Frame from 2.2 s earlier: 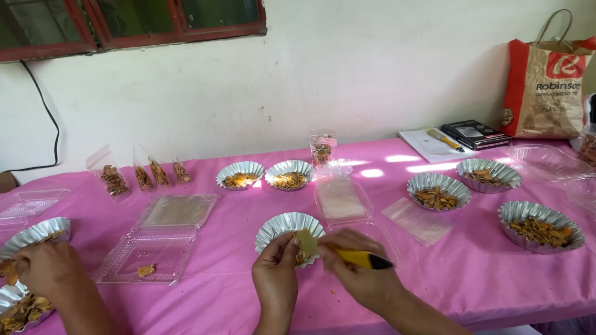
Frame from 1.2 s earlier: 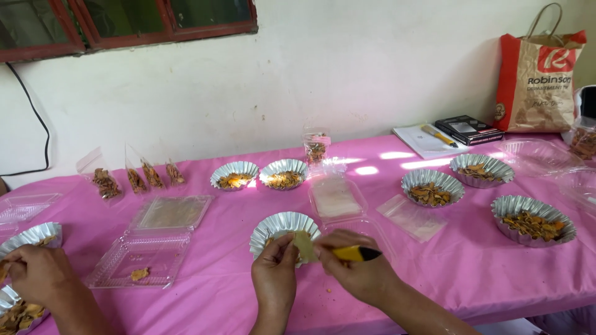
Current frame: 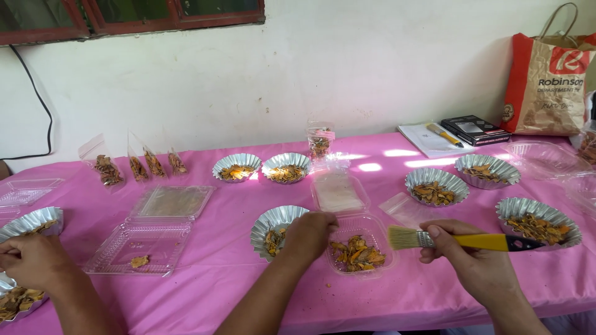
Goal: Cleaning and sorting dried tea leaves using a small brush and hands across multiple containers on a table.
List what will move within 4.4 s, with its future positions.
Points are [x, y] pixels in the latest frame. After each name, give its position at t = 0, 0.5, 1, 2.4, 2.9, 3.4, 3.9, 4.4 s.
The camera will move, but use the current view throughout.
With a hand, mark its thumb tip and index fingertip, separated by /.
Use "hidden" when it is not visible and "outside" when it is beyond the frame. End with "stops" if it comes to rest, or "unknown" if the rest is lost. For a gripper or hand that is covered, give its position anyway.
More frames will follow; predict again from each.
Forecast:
yellow-handled paintbrush: [464, 241] [454, 249] [440, 255] [351, 241] [327, 217] [327, 229] [328, 220] [335, 219]
dried brown leaf piece: hidden hidden hidden [275, 219] [282, 219] [285, 225] [303, 223] [306, 225]
left hand: [334, 225]/[336, 230] [272, 238]/[278, 237] [271, 242]/[272, 238] [273, 221]/[273, 223] [280, 223]/[279, 222] [283, 225]/[283, 225] [297, 225]/[303, 224] [301, 229]/[306, 224]
right hand: [435, 230]/[424, 226] [427, 238]/[416, 235] [413, 246]/[401, 245] [329, 238]/[324, 245] [308, 217]/[303, 210] [301, 229]/[295, 220] [308, 221]/[304, 222] [309, 221]/[306, 221]

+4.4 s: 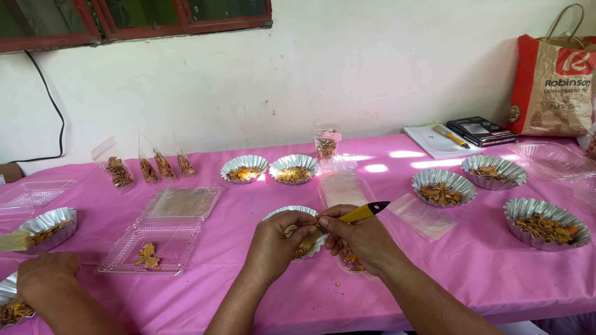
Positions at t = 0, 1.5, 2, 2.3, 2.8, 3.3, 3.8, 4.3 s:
yellow-handled paintbrush: [346, 218] [359, 224] [342, 234] [358, 228] [349, 215] [349, 230] [448, 214] [456, 242]
dried brown leaf piece: [318, 223] [304, 215] [301, 217] [299, 218] [301, 221] [298, 224] [344, 240] hidden
left hand: [312, 228]/[318, 223] [300, 218]/[304, 214] [297, 220]/[300, 213] [294, 220]/[298, 213] [299, 223]/[300, 216] [296, 225]/[297, 218] [347, 235]/[346, 236] [292, 236]/[308, 228]
right hand: [321, 220]/[317, 220] [342, 216]/[330, 205] [328, 227]/[317, 223] [337, 219]/[324, 207] [331, 210]/[324, 203] [329, 225]/[317, 219] [431, 203]/[424, 195] [445, 229]/[437, 225]

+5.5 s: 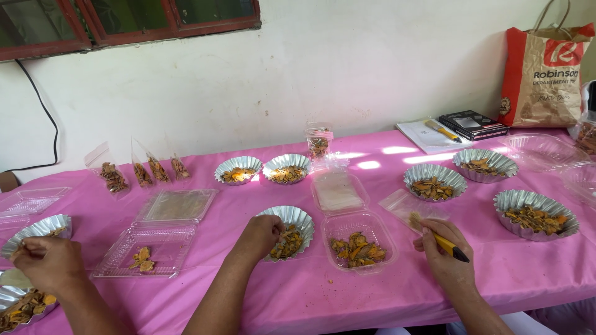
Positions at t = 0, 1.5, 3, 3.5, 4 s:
yellow-handled paintbrush: [439, 240] [440, 239] [330, 232] [326, 238] [339, 225]
dried orange leaf piece: hidden hidden [293, 220] [291, 217] [308, 226]
left hand: [271, 236]/[283, 235] [281, 244]/[281, 246] [286, 225]/[281, 204] [283, 220]/[280, 199] [303, 232]/[306, 209]
right hand: [426, 231]/[420, 225] [428, 230]/[421, 225] [312, 223]/[303, 217] [309, 235]/[304, 234] [312, 227]/[310, 226]

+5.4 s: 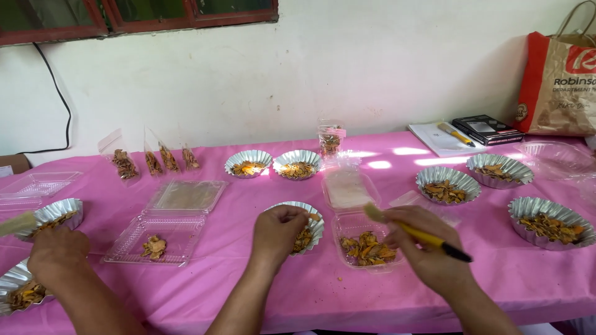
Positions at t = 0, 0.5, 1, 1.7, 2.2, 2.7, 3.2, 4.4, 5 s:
yellow-handled paintbrush: [415, 234] [496, 232] [480, 237] [480, 245] [483, 248] [354, 259] [349, 252] [379, 250] [367, 279]
fluted foil tin of dried leaves: [291, 228] [291, 228] [280, 238] [290, 252] stops
dried brown leaf piece: hidden hidden hidden hidden hidden [299, 239] [292, 236] [312, 238] [301, 236]
left hand: [304, 216]/[310, 215] [329, 228]/[348, 216] [282, 258]/[289, 266] [298, 266]/[302, 263] [274, 247]/[298, 233] [295, 242]/[297, 208] [287, 234]/[272, 194] [308, 241]/[315, 242] [300, 238]/[310, 238]
right hand: [388, 231]/[382, 218] [468, 214]/[462, 207] [452, 221]/[445, 213] [453, 228]/[448, 220] [454, 229]/[449, 222] [331, 257]/[322, 248] [331, 250]/[320, 245] [349, 236]/[344, 223] [337, 264]/[328, 253]

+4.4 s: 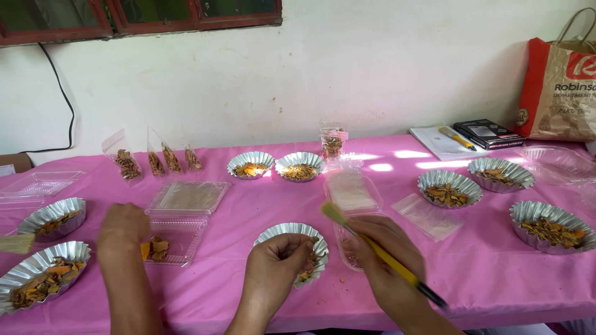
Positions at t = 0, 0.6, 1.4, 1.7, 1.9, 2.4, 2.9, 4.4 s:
yellow-handled paintbrush: [382, 253] [371, 282] [366, 270] [366, 277] [411, 269] [503, 283] [474, 286] [357, 267]
left hand: [310, 243]/[317, 244] [302, 241]/[312, 240] [307, 237]/[313, 243] [310, 239]/[315, 245] [309, 235]/[313, 242] [360, 225]/[363, 236] [278, 258]/[290, 257] [310, 243]/[307, 220]
right hand: [352, 238]/[348, 226] [340, 266]/[331, 255] [343, 257]/[339, 249] [338, 266]/[336, 251] [384, 252]/[379, 244] [472, 253]/[463, 243] [442, 257]/[434, 250] [332, 264]/[330, 262]

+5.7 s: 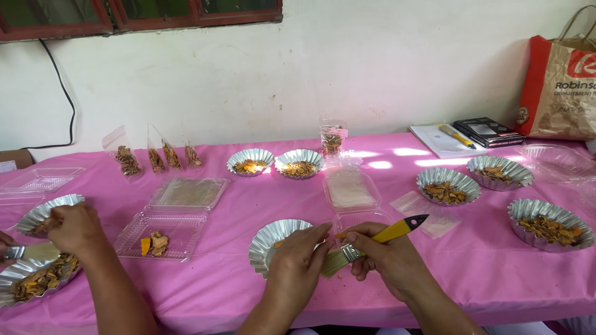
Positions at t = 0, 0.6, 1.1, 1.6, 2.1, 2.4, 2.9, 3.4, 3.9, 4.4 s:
yellow-handled paintbrush: [374, 242] [400, 277] [386, 269] [382, 246] [381, 248] [377, 251] [404, 262] [383, 274] [499, 274] [472, 284]
thin orange leaf sliver: [332, 238] [325, 238] [329, 236] [340, 254] [343, 247] [338, 249] [331, 249] [330, 245] hidden hidden
left hand: [327, 244]/[329, 224] [327, 240]/[328, 243] [318, 240]/[324, 243] [337, 259]/[343, 261] [343, 254]/[349, 255] [334, 252]/[341, 248] [326, 243]/[330, 245] [325, 234]/[328, 241] [354, 217]/[349, 231] [277, 251]/[287, 241]
right hand: [348, 236]/[341, 238] [365, 267]/[360, 251] [365, 263]/[352, 250] [353, 244]/[350, 245] [348, 249]/[342, 248] [345, 250]/[345, 257] [369, 250]/[364, 234] [356, 270]/[351, 271] [458, 254]/[447, 243] [434, 266]/[424, 255]

